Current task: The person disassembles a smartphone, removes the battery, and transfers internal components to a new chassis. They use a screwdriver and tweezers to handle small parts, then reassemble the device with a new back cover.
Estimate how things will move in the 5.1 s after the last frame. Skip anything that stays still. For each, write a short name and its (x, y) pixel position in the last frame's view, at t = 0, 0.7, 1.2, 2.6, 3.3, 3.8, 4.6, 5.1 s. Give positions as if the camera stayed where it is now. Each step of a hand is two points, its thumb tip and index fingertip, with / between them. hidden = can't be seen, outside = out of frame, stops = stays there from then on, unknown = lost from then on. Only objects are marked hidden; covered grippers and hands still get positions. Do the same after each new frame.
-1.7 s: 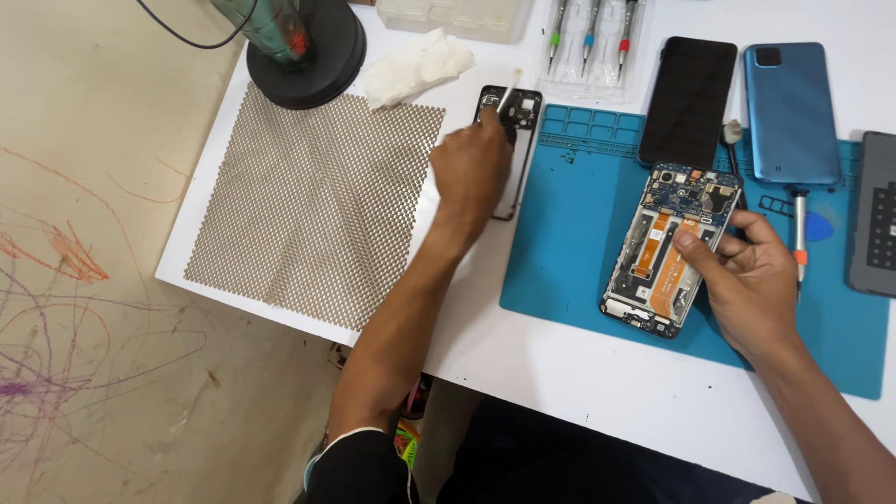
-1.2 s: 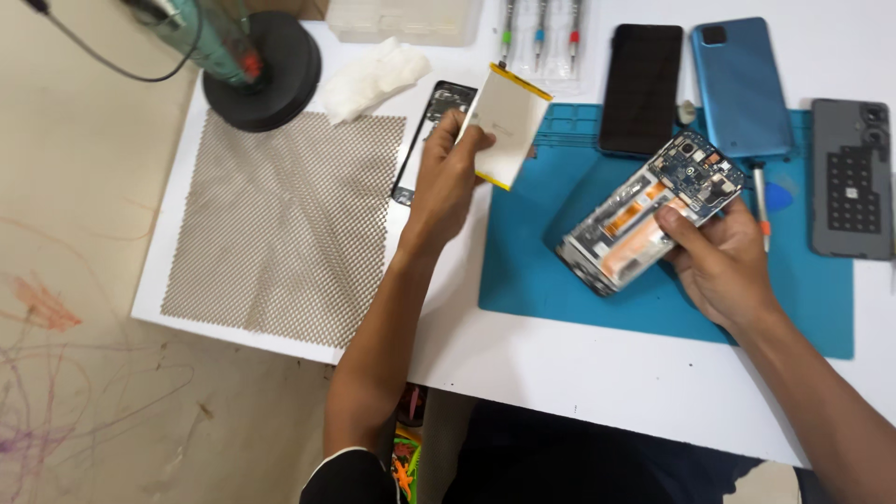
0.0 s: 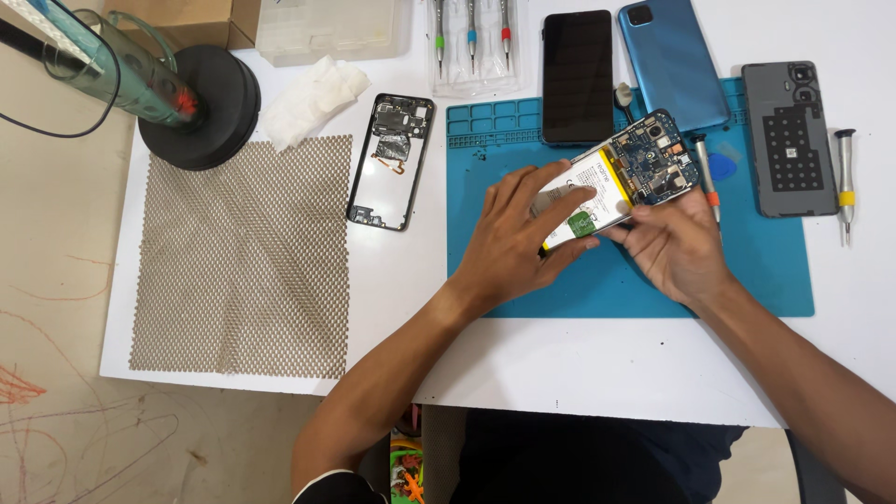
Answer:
white phone battery with yellow edges: (581, 200) (591, 194) (595, 196) (603, 206) (607, 207) (608, 207) (600, 207) (602, 203)
left hand: (592, 250)/(590, 194) (599, 244)/(592, 193) (563, 201)/(560, 164) (577, 221)/(579, 194) (582, 224)/(584, 194) (579, 220)/(583, 202) (584, 230)/(578, 179) (460, 177)/(568, 162)
right hand: (638, 204)/(628, 165) (613, 215)/(629, 169) (625, 204)/(648, 158) (666, 189)/(657, 173) (673, 189)/(664, 170) (673, 190)/(664, 163) (646, 195)/(616, 158) (726, 161)/(614, 149)

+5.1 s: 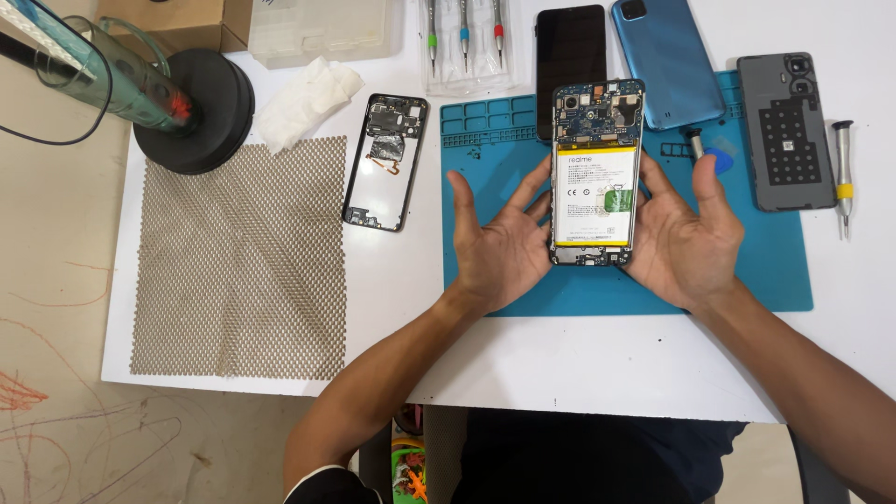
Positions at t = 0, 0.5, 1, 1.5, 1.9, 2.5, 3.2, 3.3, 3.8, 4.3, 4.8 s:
opened smartphone with exposed circuit board: (596, 174) (590, 183) (605, 156) (584, 157) (600, 165) (532, 150) (532, 166) (535, 179) (550, 202) (557, 208) (562, 209)
white phone battery with yellow edges: (594, 199) (582, 206) (581, 170) (563, 168) (574, 176) (511, 160) (512, 172) (515, 184) (537, 202) (543, 210) (546, 209)
left hand: (449, 177)/(560, 158) (569, 214)/(554, 157) (542, 188)/(538, 147) (528, 178)/(522, 148) (553, 202)/(535, 161) (482, 158)/(477, 148) (486, 168)/(479, 151) (490, 172)/(484, 156) (559, 252)/(510, 169) (556, 265)/(515, 181) (557, 258)/(508, 183)
right hand: (715, 153)/(605, 144) (664, 173)/(610, 155) (666, 162)/(675, 131) (625, 185)/(653, 138) (620, 190)/(668, 151) (623, 200)/(620, 177) (661, 170)/(661, 173) (689, 150)/(694, 163) (704, 156)/(699, 158) (644, 197)/(663, 164) (644, 178)/(664, 165)

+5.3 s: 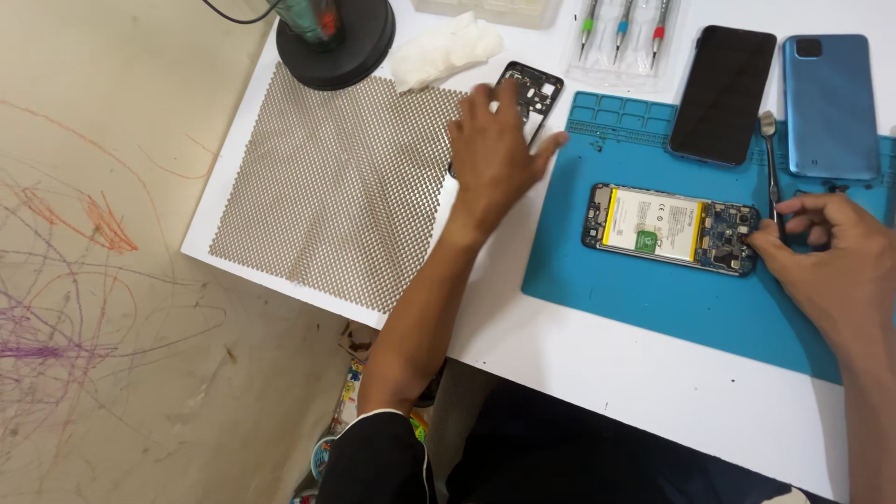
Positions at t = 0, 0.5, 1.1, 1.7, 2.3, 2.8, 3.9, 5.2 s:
black phone midframe: (515, 118) (516, 112) (716, 174) (765, 195) (894, 177) outside outside outside
small orange flex cable: hidden hidden (691, 191) (732, 195) (741, 169) hidden hidden hidden
left hand: (563, 136)/(510, 85) (536, 147)/(488, 89) (688, 237)/(694, 160) (735, 236)/(726, 225) (706, 212)/(701, 202) (687, 208)/(688, 207) (707, 184)/(698, 184) (705, 220)/(730, 212)
right hand: (762, 233)/(792, 214) (771, 222)/(784, 220) (771, 231)/(773, 214) (809, 215)/(809, 203) outside outside outside outside

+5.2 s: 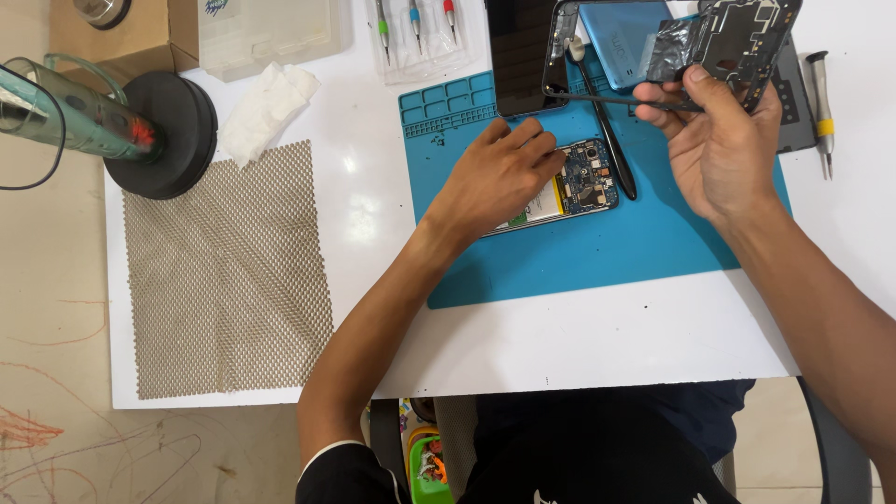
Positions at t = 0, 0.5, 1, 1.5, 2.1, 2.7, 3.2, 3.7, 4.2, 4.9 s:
black phone midframe: (665, 50) (665, 52) (664, 53) (666, 60) (568, 142) (536, 178) (539, 189) (538, 155) (542, 137) (541, 109)
left hand: (537, 170)/(552, 154) (535, 173)/(557, 156) (538, 175)/(548, 165) (541, 174)/(556, 161) (528, 212)/(519, 100) (500, 244)/(500, 146) (500, 242)/(501, 150) (505, 160)/(495, 117) (490, 188)/(500, 121) (536, 129)/(530, 104)
right hand: (691, 71)/(684, 71) (695, 71)/(686, 74) (694, 71)/(688, 72) (695, 76)/(685, 74) (607, 147)/(602, 117) (592, 168)/(602, 123) (583, 254)/(576, 147) (603, 148)/(601, 136) (595, 176)/(617, 81) (598, 124)/(599, 119)

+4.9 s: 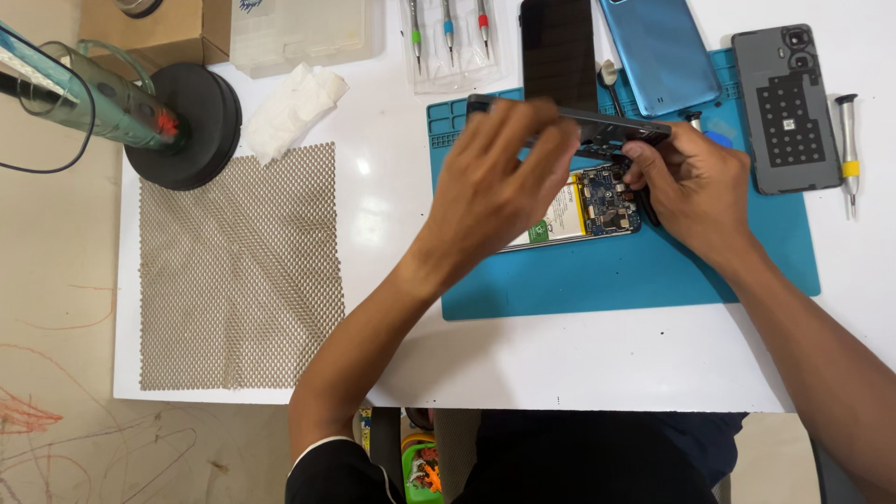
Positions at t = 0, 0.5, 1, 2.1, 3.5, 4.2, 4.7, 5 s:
left hand: (573, 149)/(569, 125) (558, 178)/(558, 170) (554, 170)/(555, 161) (547, 180)/(563, 158) (557, 177)/(570, 160) (551, 177)/(570, 157) (557, 186)/(572, 163) (562, 186)/(574, 156)
right hand: (630, 148)/(631, 142) (633, 141)/(638, 136) (633, 142)/(636, 143) (639, 140)/(637, 145) (649, 137)/(647, 133) (643, 144)/(642, 142) (650, 139)/(655, 154) (653, 140)/(650, 148)

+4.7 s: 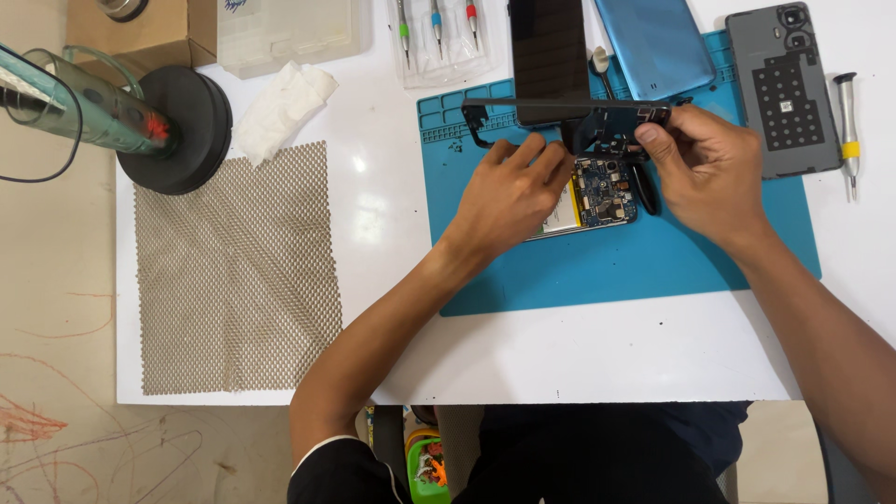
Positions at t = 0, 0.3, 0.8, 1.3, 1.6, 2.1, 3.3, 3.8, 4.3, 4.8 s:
left hand: (548, 180)/(562, 156) (552, 180)/(564, 150) (539, 180)/(554, 153) (542, 178)/(558, 152) (545, 182)/(557, 159) (550, 184)/(560, 152) (553, 170)/(567, 144) (547, 170)/(563, 149) (550, 172)/(563, 149) (552, 155)/(559, 135)
right hand: (639, 131)/(645, 146) (642, 131)/(640, 140) (632, 138)/(632, 144) (632, 137)/(636, 150) (633, 137)/(636, 152) (636, 134)/(631, 136) (642, 130)/(635, 128) (633, 131)/(631, 120) (633, 129)/(631, 122) (634, 127)/(634, 130)

